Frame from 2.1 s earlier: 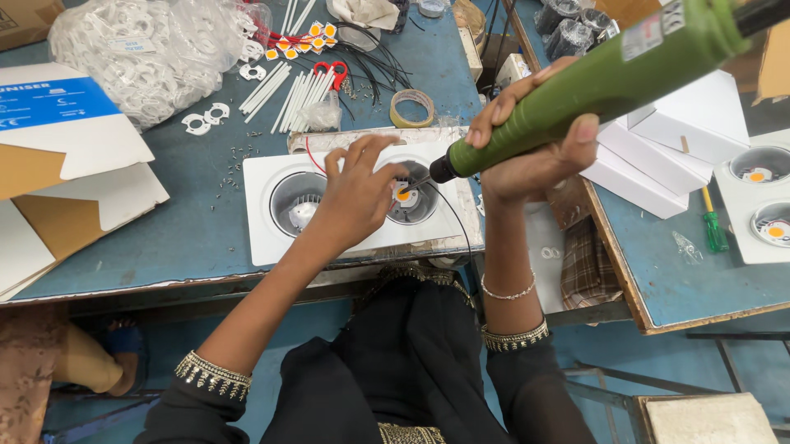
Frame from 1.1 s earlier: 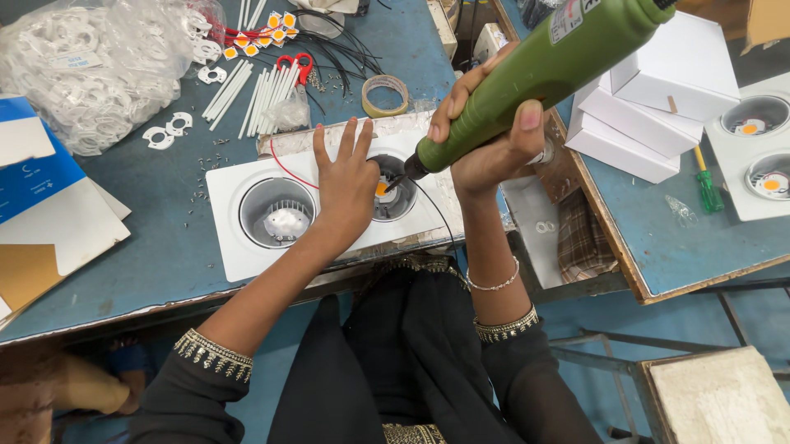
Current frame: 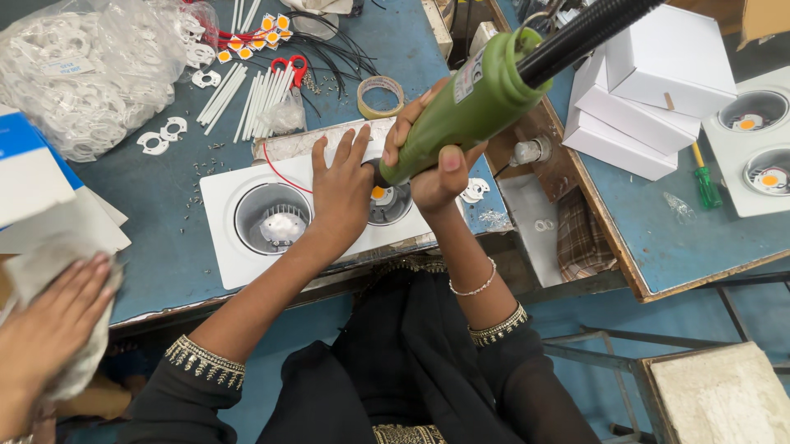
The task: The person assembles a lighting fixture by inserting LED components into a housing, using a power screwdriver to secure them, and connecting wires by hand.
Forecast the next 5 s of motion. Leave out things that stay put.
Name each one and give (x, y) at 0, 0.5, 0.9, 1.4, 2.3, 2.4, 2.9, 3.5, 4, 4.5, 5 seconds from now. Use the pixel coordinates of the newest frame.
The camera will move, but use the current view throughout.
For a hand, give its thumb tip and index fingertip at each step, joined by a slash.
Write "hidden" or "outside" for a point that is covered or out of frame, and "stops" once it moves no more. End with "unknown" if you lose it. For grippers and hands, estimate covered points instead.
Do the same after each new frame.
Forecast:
green power screwdriver: (459, 113) (435, 123) (431, 112) (436, 87) (415, 100) (410, 98) (403, 97) (410, 95) (420, 98) (435, 87) (544, 57)
left hand: (362, 183)/(367, 178) (343, 159)/(334, 133) (347, 172)/(336, 147) (356, 190)/(369, 151) (359, 189)/(364, 189) (359, 189)/(363, 189) (360, 187)/(362, 187) (359, 188)/(362, 184) (357, 172)/(353, 143) (358, 179)/(365, 162) (374, 220)/(365, 223)
right hand: (448, 150)/(428, 98) (420, 170)/(410, 104) (413, 156)/(402, 99) (426, 120)/(403, 83) (405, 143)/(385, 101) (398, 142)/(377, 108) (392, 142)/(374, 99) (397, 142)/(375, 113) (356, 126)/(371, 114) (372, 109)/(388, 93) (467, 74)/(486, 64)

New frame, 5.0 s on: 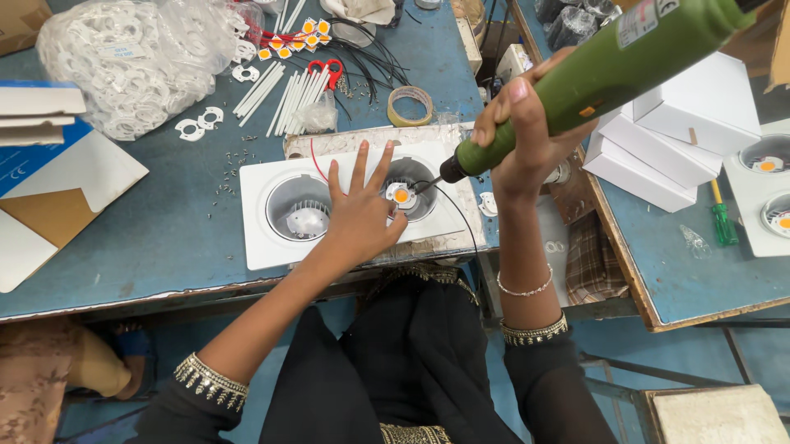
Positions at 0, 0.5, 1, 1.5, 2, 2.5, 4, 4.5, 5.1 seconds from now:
green power screwdriver: (592, 76) (585, 81) (517, 92) (502, 86) (496, 106) (506, 98) (506, 105) (494, 118) (491, 125)
left hand: (398, 220)/(388, 222) (394, 219)/(395, 222) (395, 217)/(392, 223) (397, 218)/(397, 220) (396, 216)/(396, 218) (395, 215)/(397, 218) (393, 208)/(392, 189) (393, 208)/(392, 196) (393, 205)/(395, 191)
right hand: (516, 86)/(535, 78) (509, 90)/(526, 78) (488, 135)/(476, 83) (481, 129)/(462, 87) (465, 149)/(454, 99) (466, 138)/(453, 93) (482, 150)/(454, 98) (465, 157)/(454, 104) (456, 161)/(444, 109)

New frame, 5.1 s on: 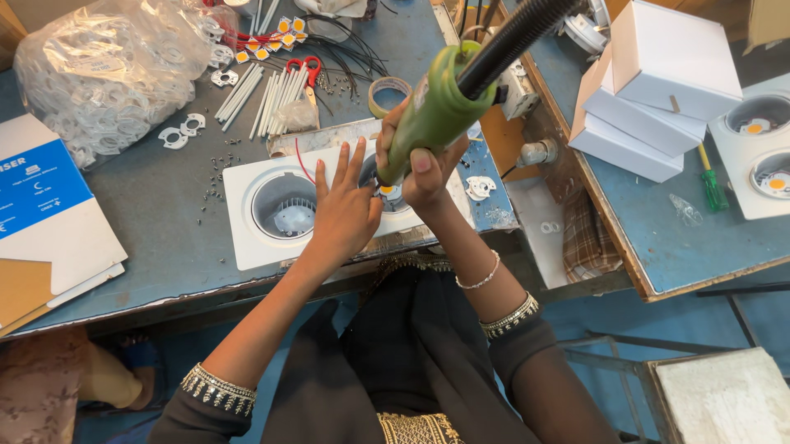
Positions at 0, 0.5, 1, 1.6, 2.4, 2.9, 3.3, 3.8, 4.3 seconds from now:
green power screwdriver: (432, 113) (432, 107) (432, 95) (510, 74) (518, 33) stops
white twin-socket light housing: (337, 195) (339, 195) (340, 193) (338, 199) (344, 193) (347, 181) (391, 142) (460, 177) (419, 189)
left hand: (377, 202)/(379, 187) (376, 199)/(378, 184) (374, 198)/(374, 183) (370, 193)/(374, 176) (371, 159)/(345, 161) (363, 135)/(347, 144) (346, 100)/(356, 109) (452, 220)/(421, 194) (440, 264)/(422, 228)
right hand: (419, 153)/(406, 102) (416, 149)/(397, 113) (418, 135)/(399, 103) (584, 23)/(487, 46) (588, 119)/(582, 126) (362, 266)/(357, 245) (462, 286)/(462, 228) (530, 217)/(543, 187) (494, 199)/(493, 169)

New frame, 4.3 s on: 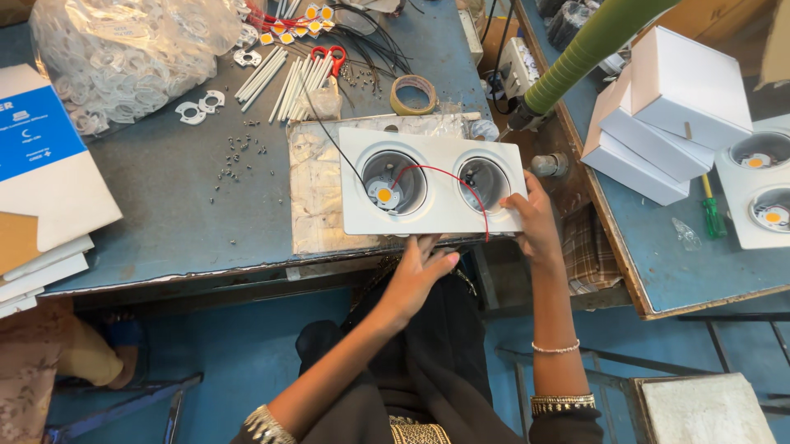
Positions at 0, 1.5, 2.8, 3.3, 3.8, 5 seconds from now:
green power screwdriver: (592, 39) (592, 39) (592, 39) (592, 39) (592, 39) (606, 105)
left hand: (452, 257)/(435, 221) (393, 244)/(369, 207) (380, 204)/(376, 196) (373, 200)/(372, 199) stops
right hand: (505, 200)/(506, 171) (405, 254)/(400, 211) (395, 248)/(394, 207) (395, 250)/(392, 207) (595, 58)/(631, 23) (682, 123)/(550, 112)

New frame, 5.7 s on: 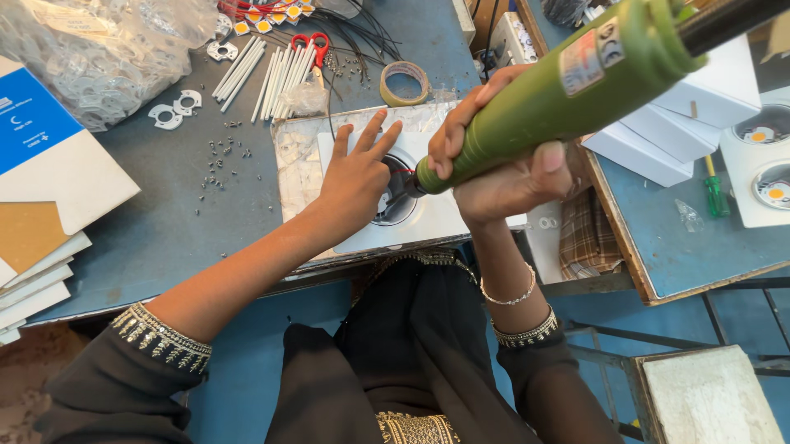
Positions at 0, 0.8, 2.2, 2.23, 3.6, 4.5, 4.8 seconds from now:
green power screwdriver: (549, 99) (524, 100) (530, 119) (529, 117) (567, 48) (569, 64) (545, 42)
left hand: (368, 188)/(372, 189) (372, 191)/(375, 192) (360, 182)/(357, 157) (360, 184)/(357, 160) (358, 188)/(356, 167) (357, 190)/(355, 171) (354, 190)/(352, 173)
right hand: (563, 143)/(490, 105) (523, 147)/(461, 105) (520, 163)/(460, 122) (518, 163)/(459, 123) (677, 45)/(534, 39) (615, 106)/(503, 66) (658, 37)/(523, 23)

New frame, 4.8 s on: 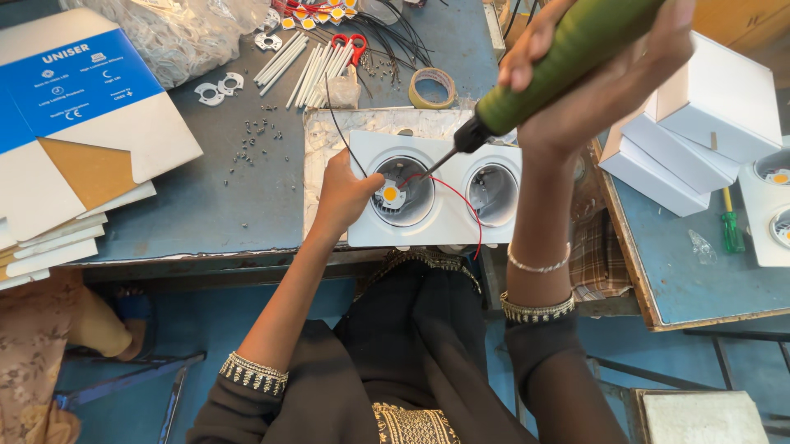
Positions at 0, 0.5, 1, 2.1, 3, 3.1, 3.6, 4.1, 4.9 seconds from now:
green power screwdriver: (580, 49) (552, 18) (581, 26) (581, 26) (622, 108) (599, 122) (549, 114) (550, 119) (558, 91)
right hand: (686, 48)/(561, 28) outside (389, 251)/(387, 197) (488, 189)/(521, 150) (567, 90)/(581, 70) (524, 112)/(538, 97) (475, 115)/(482, 107) (470, 111)/(478, 112) (485, 91)/(496, 87)

